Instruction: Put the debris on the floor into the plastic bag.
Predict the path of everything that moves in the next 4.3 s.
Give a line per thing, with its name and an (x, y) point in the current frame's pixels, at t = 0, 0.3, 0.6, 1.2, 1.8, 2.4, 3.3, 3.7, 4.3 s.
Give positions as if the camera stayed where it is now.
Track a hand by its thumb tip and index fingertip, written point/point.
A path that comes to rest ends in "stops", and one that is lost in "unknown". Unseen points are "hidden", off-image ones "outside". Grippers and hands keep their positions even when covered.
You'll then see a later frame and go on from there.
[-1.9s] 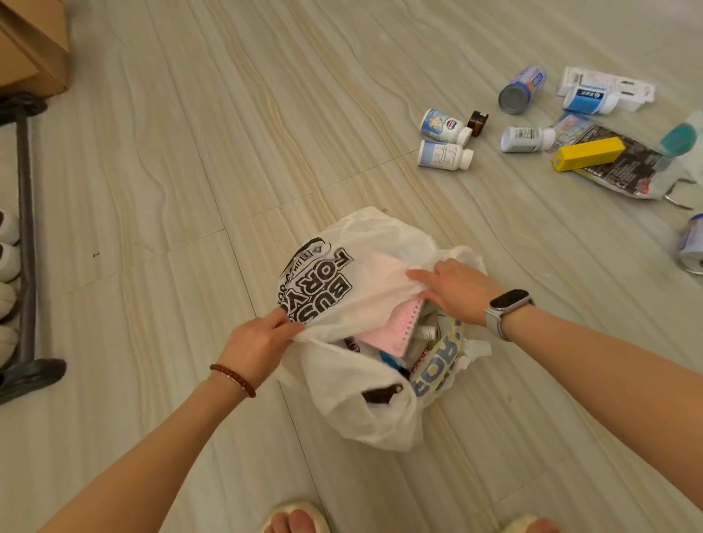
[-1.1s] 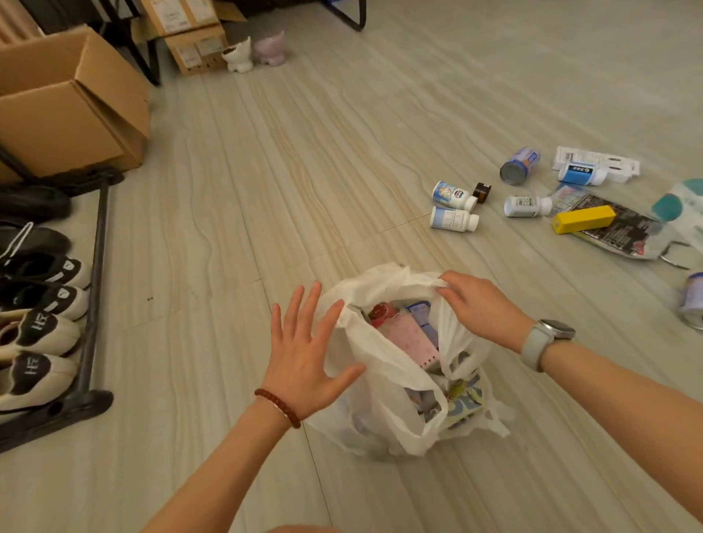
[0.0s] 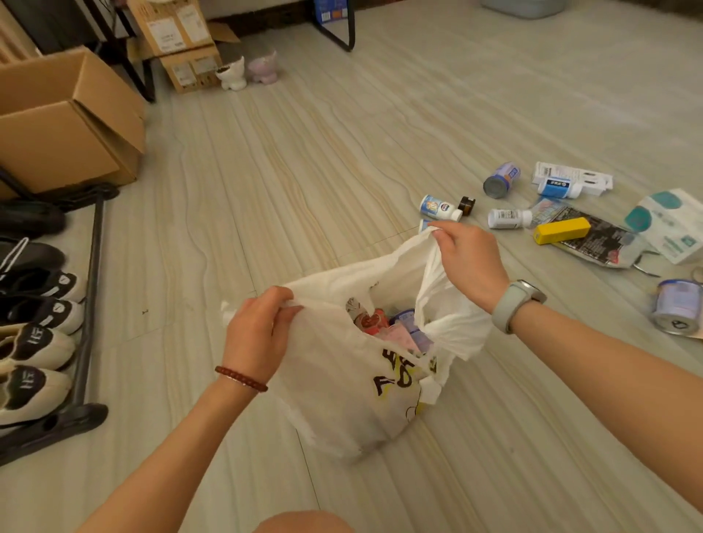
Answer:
white plastic bag: (357, 352) (357, 324) (366, 343) (373, 357) (367, 377) (383, 396) (381, 385) stops
white bottle with blue picture label: (439, 209) (439, 209) (439, 209) (439, 209) (439, 209) (439, 209) (439, 209) (444, 206) (437, 235)
white bottle with pale blue label: (426, 226) (426, 226) (426, 226) (426, 226) (426, 226) (426, 226) (450, 228) (455, 218) (455, 246)
left hand: (296, 301)/(294, 298) (216, 259)/(215, 258) (236, 332)/(227, 345) (356, 334)/(327, 284) (352, 354)/(342, 350) (355, 301)/(359, 292) (441, 247)/(443, 216) (451, 232)/(444, 214) (452, 264)/(457, 235)
right hand: (436, 228)/(427, 219) (462, 201)/(452, 194) (466, 269)/(449, 246) (402, 324)/(390, 298) (393, 317)/(386, 302) (427, 280)/(420, 281) (456, 295)/(474, 269) (460, 290)/(477, 265) (455, 294)/(473, 268)

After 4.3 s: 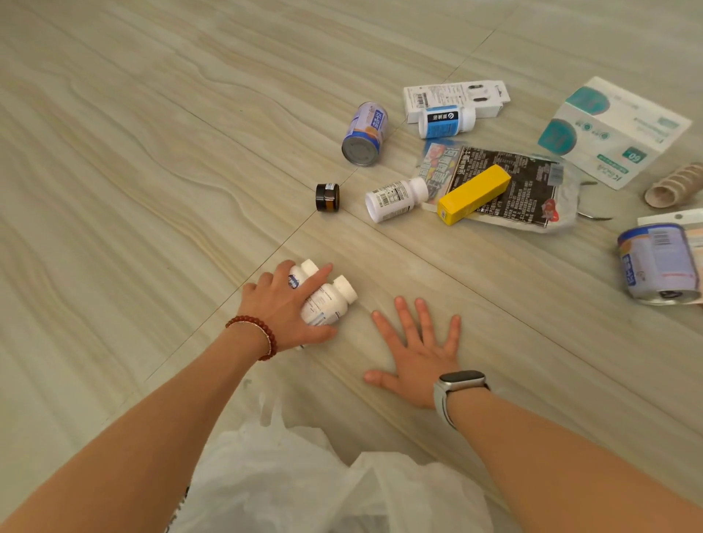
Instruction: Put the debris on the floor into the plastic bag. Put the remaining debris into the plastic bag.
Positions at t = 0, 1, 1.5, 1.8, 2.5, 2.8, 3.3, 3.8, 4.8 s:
white plastic bag: (319, 489) (319, 489) (319, 489) (319, 489) (278, 511) outside outside outside outside
white bottle with blue picture label: (297, 277) outside outside outside (300, 479) (317, 485) (354, 521) outside outside
white bottle with pale blue label: (327, 302) (329, 372) outside outside (276, 523) (276, 523) (276, 523) hidden hidden
left hand: (336, 333)/(329, 262) outside/(148, 510) outside outside outside/(317, 481) outside/(342, 517) outside outside unknown
right hand: (361, 368)/(374, 305) (333, 391)/(355, 366) outside outside/(304, 532) (373, 460)/(377, 412) (378, 453)/(389, 445) (367, 439)/(364, 403) outside/(302, 439) unknown

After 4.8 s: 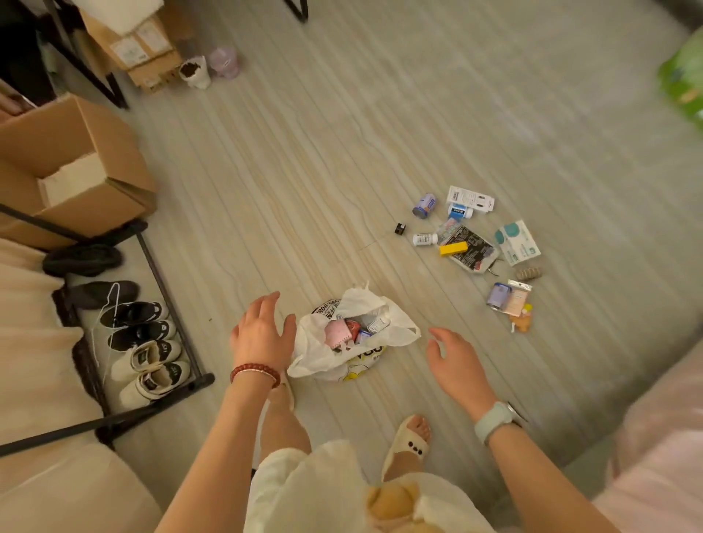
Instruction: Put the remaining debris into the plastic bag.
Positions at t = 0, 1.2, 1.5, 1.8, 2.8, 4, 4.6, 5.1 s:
small purple can: (425, 206) (425, 206) (425, 206) (425, 206) (417, 211) (360, 322) (364, 316) (364, 315)
small dark jar: (400, 229) (400, 229) (400, 229) (400, 229) (394, 226) (339, 311) (341, 310) (358, 304)
left hand: (290, 314)/(276, 291) (286, 20)/(294, 11) (389, 6)/(404, 5) (438, 43)/(453, 52) (411, 205)/(426, 212) (356, 319)/(366, 324) (347, 292)/(352, 301) (368, 275)/(367, 271)
right hand: (430, 342)/(429, 330) (356, 83)/(366, 90) (408, 75)/(419, 87) (413, 117)/(419, 132) (393, 226)/(399, 230) (339, 314)/(330, 316) (340, 314)/(337, 318) (357, 292)/(358, 298)

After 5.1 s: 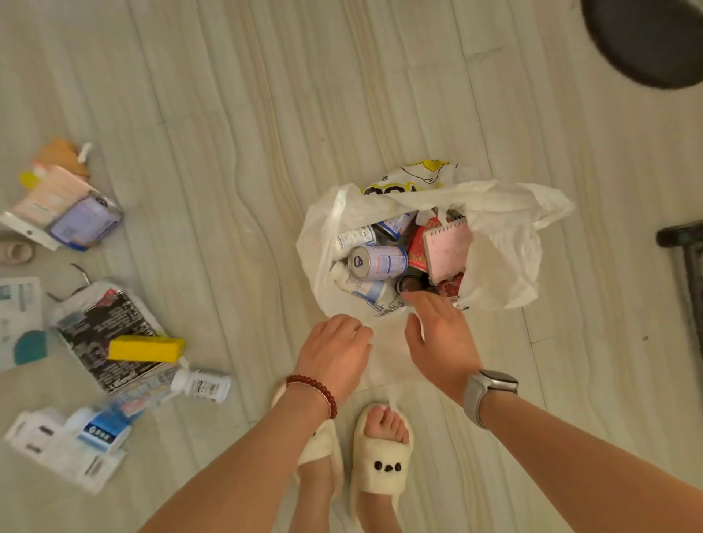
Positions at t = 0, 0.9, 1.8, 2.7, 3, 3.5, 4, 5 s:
white bottle with bright blue label: (99, 429) (98, 423) (314, 313) (355, 328) (365, 328) (392, 331) (410, 245) (410, 245)
white bottle with black text label: (202, 385) (197, 382) (387, 277) (415, 292) stops
left hand: (364, 350)/(360, 359) (108, 419)/(72, 443) (309, 321)/(293, 305) (280, 364)/(275, 353) (327, 331)/(310, 319) (327, 300)/(329, 304) (309, 297)/(308, 292) (174, 378)/(181, 368)
right hand: (410, 317)/(400, 301) (183, 398)/(197, 363) (365, 280)/(377, 262) (389, 339)/(396, 319) (366, 340)/(380, 318) (381, 343)/(389, 339) (388, 322)/(389, 283) (239, 376)/(234, 356)

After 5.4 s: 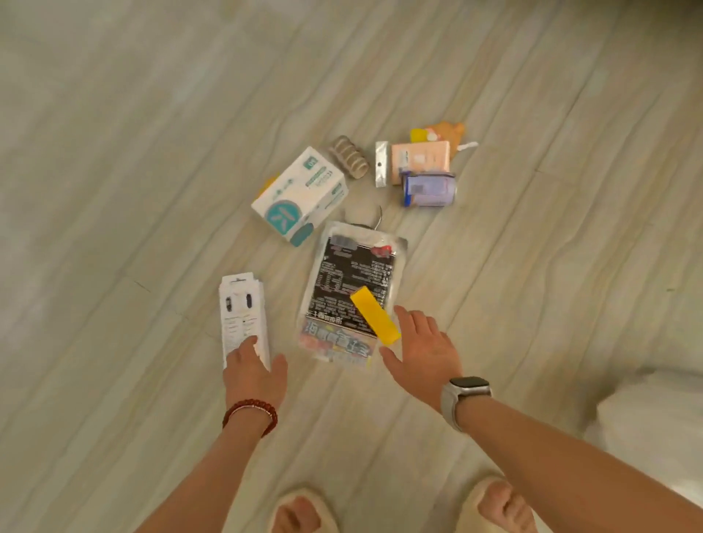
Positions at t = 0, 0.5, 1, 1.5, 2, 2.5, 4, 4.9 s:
white plastic bag: (654, 429) (654, 429) (654, 429) (654, 429) (604, 425) (647, 444) (648, 424) (648, 424)
flat white product box: (244, 319) (281, 261) (598, 298) outside outside outside hidden hidden
long yellow box: (375, 315) (384, 295) outside outside outside stops
black and silver foil pouch: (351, 292) (351, 292) (351, 292) (351, 292) hidden hidden (347, 312) (288, 346)
left hand: (280, 354)/(251, 337) (303, 293)/(266, 261) (657, 379)/(643, 270) outside outside outside (328, 291)/(321, 293) (256, 331)/(263, 344)
right hand: (380, 341)/(394, 302) (372, 301)/(385, 270) outside outside outside outside (395, 315)/(390, 309) (373, 279)/(379, 267)

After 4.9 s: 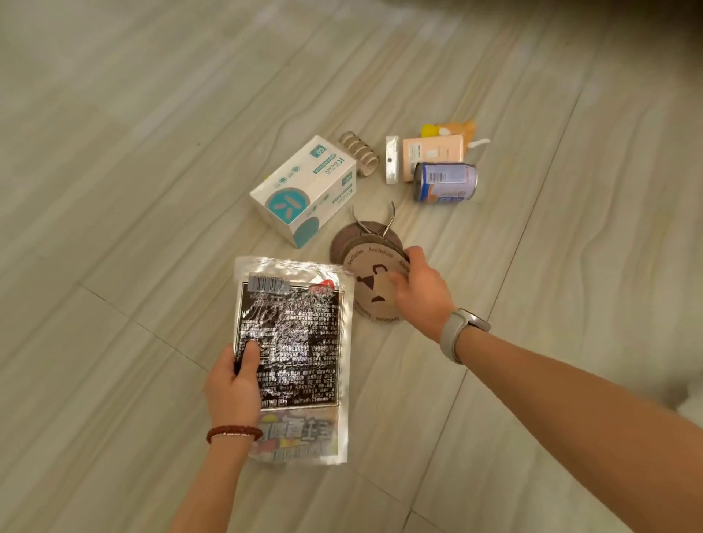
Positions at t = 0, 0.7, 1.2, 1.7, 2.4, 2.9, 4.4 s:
white plastic bag: (692, 407) (692, 407) (692, 407) outside outside outside hidden
black and silver foil pouch: (293, 357) outside outside outside outside outside hidden
round beige coaster: (376, 279) outside outside outside hidden hidden hidden
round dark brown coaster: (357, 240) (357, 240) (357, 240) hidden hidden hidden (363, 260)
left hand: (252, 338)/(260, 354) outside outside outside outside outside (332, 204)/(295, 158)
right hand: (396, 268)/(400, 256) outside outside outside outside outside (365, 237)/(403, 232)

